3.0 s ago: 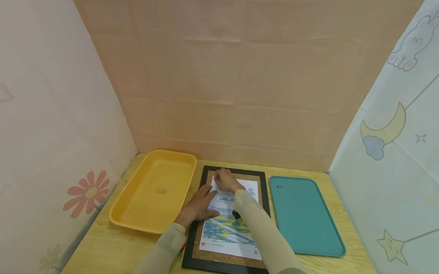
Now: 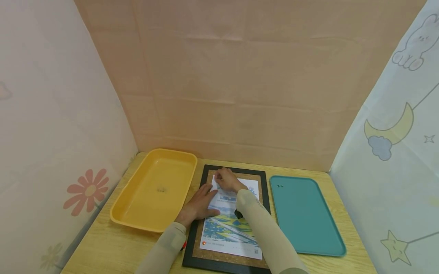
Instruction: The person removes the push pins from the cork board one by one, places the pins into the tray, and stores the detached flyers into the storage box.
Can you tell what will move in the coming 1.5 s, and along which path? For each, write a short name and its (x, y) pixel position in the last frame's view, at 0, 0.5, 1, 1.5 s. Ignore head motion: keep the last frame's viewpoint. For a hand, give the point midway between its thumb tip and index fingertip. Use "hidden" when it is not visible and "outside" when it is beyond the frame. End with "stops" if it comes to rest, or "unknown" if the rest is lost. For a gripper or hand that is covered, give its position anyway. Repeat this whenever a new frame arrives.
small dark push pin: (216, 178) (217, 178) (220, 180) (227, 182)
right hand: (219, 180) (220, 181) (223, 182) (230, 186)

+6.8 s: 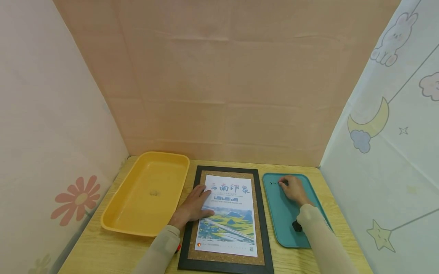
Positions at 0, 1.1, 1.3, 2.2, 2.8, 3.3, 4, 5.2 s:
right hand: (284, 185) (284, 185) (284, 185) (276, 184) (266, 197) (244, 217) (217, 238) (198, 251)

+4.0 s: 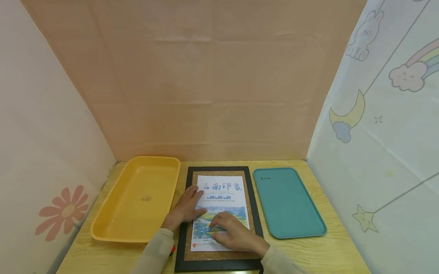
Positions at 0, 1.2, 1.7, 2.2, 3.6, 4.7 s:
right hand: (213, 236) (195, 252) stops

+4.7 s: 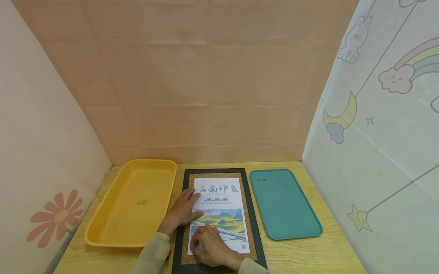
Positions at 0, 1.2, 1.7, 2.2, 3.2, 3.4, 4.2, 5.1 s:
red push pin: (191, 249) (211, 230) (221, 215) (231, 203) (240, 196) (241, 196) (254, 192) (270, 182)
right hand: (193, 255) (212, 235) (223, 218) (234, 206) (243, 201) (245, 199) (258, 191) (274, 185)

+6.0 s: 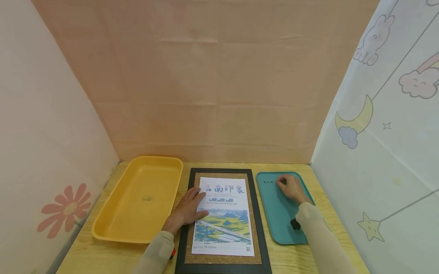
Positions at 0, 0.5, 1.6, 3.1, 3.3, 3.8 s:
right hand: (282, 184) (282, 183) (280, 184) (278, 186) (275, 189) (260, 201)

